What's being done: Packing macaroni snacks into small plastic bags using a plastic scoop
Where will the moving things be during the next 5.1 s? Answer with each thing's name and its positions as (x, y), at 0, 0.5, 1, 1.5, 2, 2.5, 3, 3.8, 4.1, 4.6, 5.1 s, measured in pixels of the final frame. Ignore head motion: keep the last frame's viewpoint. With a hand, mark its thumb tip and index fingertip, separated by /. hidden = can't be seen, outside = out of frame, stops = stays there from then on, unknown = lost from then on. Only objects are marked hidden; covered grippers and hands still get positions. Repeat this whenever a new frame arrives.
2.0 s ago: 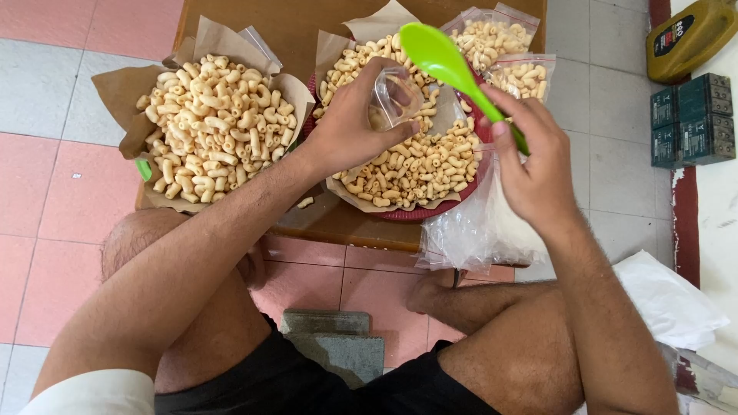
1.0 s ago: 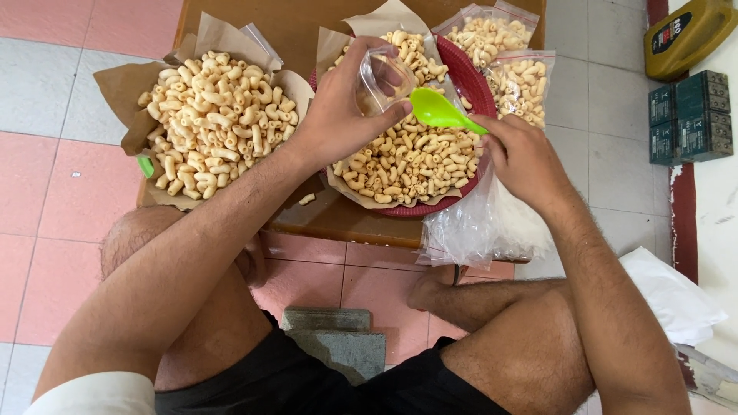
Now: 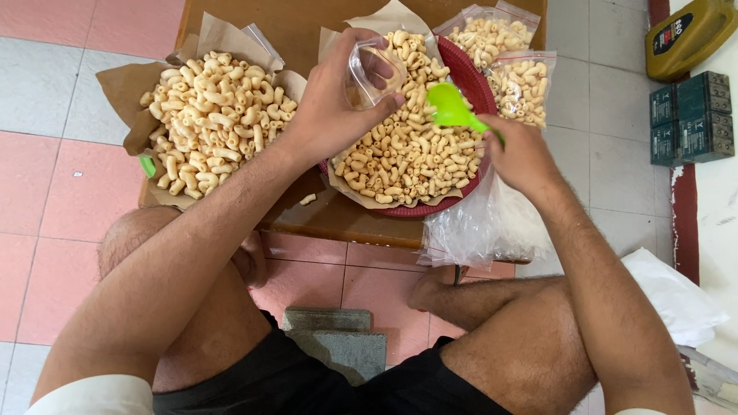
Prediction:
green plastic scoop: (457, 112) (440, 124) (461, 94) (447, 82) (456, 120) (440, 126) (454, 81) (476, 103) (455, 120) (472, 84) (459, 76)
small clear zip bag of macaroni snacks: (376, 76) (389, 91) (390, 100) (394, 104) (390, 99) (389, 97) (389, 102) stops
left hand: (403, 96)/(383, 47) (409, 113)/(397, 65) (406, 128)/(393, 79) (410, 131)/(396, 78) (410, 122)/(400, 78) (407, 122)/(397, 76) (401, 129)/(392, 81) (415, 119)/(403, 74) (415, 122)/(399, 73) (408, 130)/(392, 81) (410, 128)/(396, 79)
right hand: (487, 137)/(477, 117) (470, 138)/(455, 128) (503, 125)/(487, 106) (491, 131)/(484, 97) (489, 145)/(477, 126) (479, 144)/(461, 133) (495, 134)/(488, 96) (505, 133)/(497, 107) (485, 137)/(469, 121) (518, 120)/(498, 96) (505, 126)/(497, 91)

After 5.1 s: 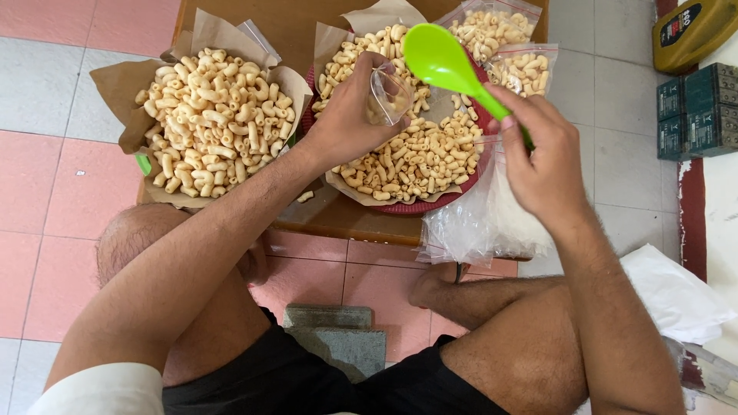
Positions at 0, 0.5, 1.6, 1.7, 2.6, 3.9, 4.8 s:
green plastic scoop: (454, 69) (454, 106) (471, 77) (461, 79) (456, 95) (452, 105) (448, 76)
right hand: (502, 120)/(493, 84) (482, 131)/(471, 112) (517, 121)/(502, 90) (504, 128)/(490, 94) (484, 127)/(476, 102) (495, 124)/(476, 109) (502, 120)/(484, 86)

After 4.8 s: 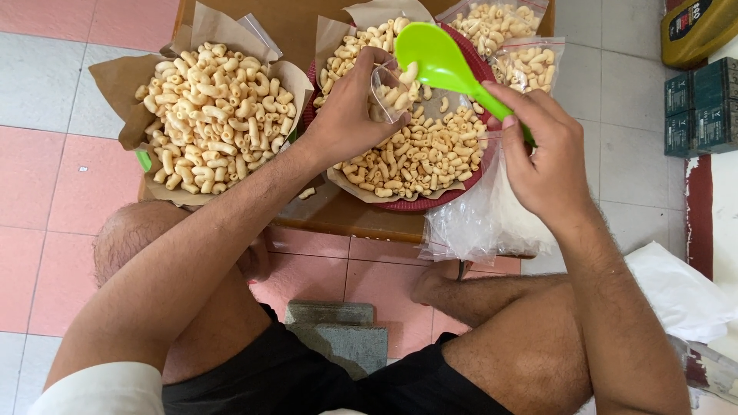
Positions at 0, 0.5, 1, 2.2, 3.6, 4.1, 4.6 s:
green plastic scoop: (452, 70) (477, 67) (450, 97) (450, 84) (455, 110) (476, 72) (442, 75)
left hand: (408, 118)/(391, 69) (401, 113)/(403, 57) (399, 119)/(409, 57) (409, 127)/(400, 71) (403, 116)/(404, 63) (407, 123)/(400, 70) (408, 119)/(397, 52)
right hand: (507, 116)/(489, 81) (518, 114)/(509, 76) (484, 125)/(470, 102) (499, 125)/(479, 92) (491, 125)/(474, 109) (527, 113)/(507, 81) (498, 120)/(479, 87)

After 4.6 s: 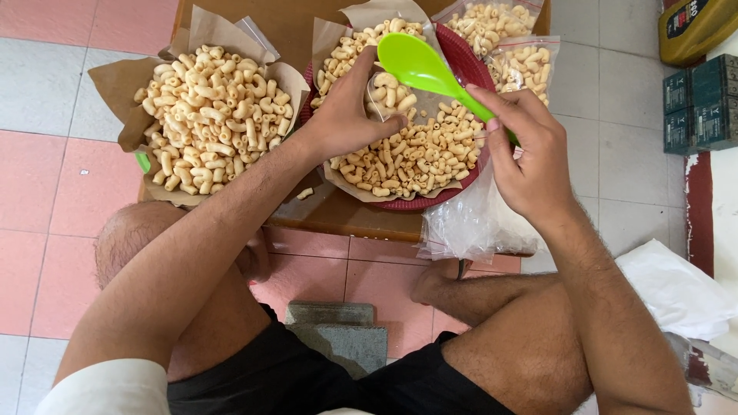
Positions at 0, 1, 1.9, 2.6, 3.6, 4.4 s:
green plastic scoop: (432, 74) (499, 117) stops
small clear zip bag of macaroni snacks: (390, 99) (392, 123) (425, 93) (417, 99) (428, 83) (431, 97)
left hand: (404, 119)/(392, 53) (404, 127)/(426, 61) (423, 140)/(414, 74) (410, 137)/(408, 89) (405, 138)/(399, 106) (418, 125)/(410, 89)
right hand: (492, 119)/(472, 86) (400, 192)/(426, 89) (398, 159)/(405, 114) (415, 141)/(422, 100) (415, 148)/(436, 79) (414, 132)/(426, 95)

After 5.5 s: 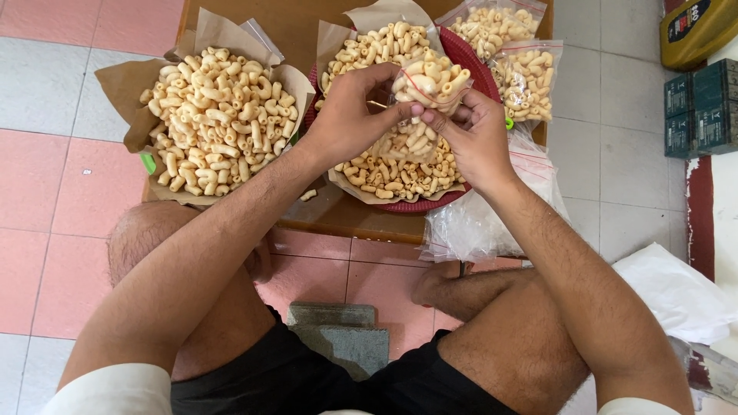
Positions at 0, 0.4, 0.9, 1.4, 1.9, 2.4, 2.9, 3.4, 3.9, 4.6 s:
small clear zip bag of macaroni snacks: (426, 101) (421, 99) (422, 97) (421, 91) (423, 85) (424, 80) (421, 83) (422, 90) (416, 97) (420, 98)
left hand: (423, 109)/(420, 82) (418, 107)/(411, 82) (422, 115)/(417, 93) (411, 142)/(411, 64) (407, 135)/(408, 64) (413, 130)/(409, 54) (414, 129)/(407, 69) (420, 122)/(417, 76) (410, 106)/(412, 93) (426, 109)/(417, 90)
right hand: (418, 115)/(429, 86) (415, 118)/(428, 86) (418, 119)/(426, 89) (407, 143)/(424, 99) (411, 146)/(418, 111) (414, 134)/(422, 110) (418, 126)/(416, 109) (424, 118)/(426, 93) (420, 122)/(429, 83) (424, 110)/(434, 81)

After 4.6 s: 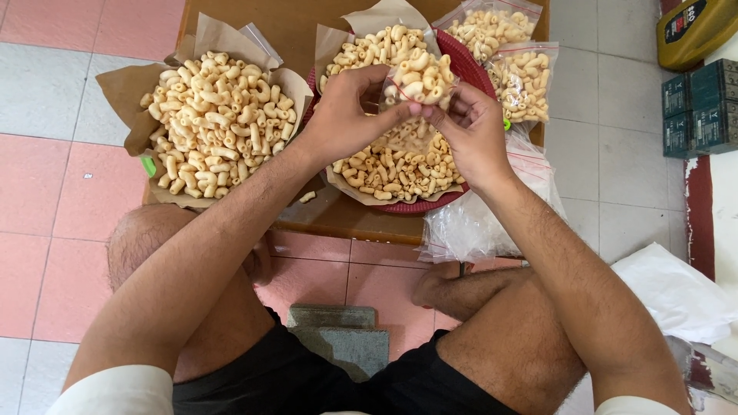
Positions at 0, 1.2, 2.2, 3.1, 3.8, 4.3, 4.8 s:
small clear zip bag of macaroni snacks: (416, 99) (412, 107) (422, 88) (427, 84) (432, 86) (426, 87) (420, 87)
left hand: (422, 110)/(413, 92) (411, 96)/(403, 96) (410, 139)/(402, 72) (401, 143)/(407, 75) (425, 120)/(415, 103) (415, 111)/(414, 87) (415, 101)/(412, 80)
right hand: (420, 112)/(430, 83) (416, 117)/(418, 100) (404, 135)/(417, 100) (411, 136)/(430, 90) (415, 114)/(429, 95) (418, 119)/(421, 98) (415, 118)/(424, 88)

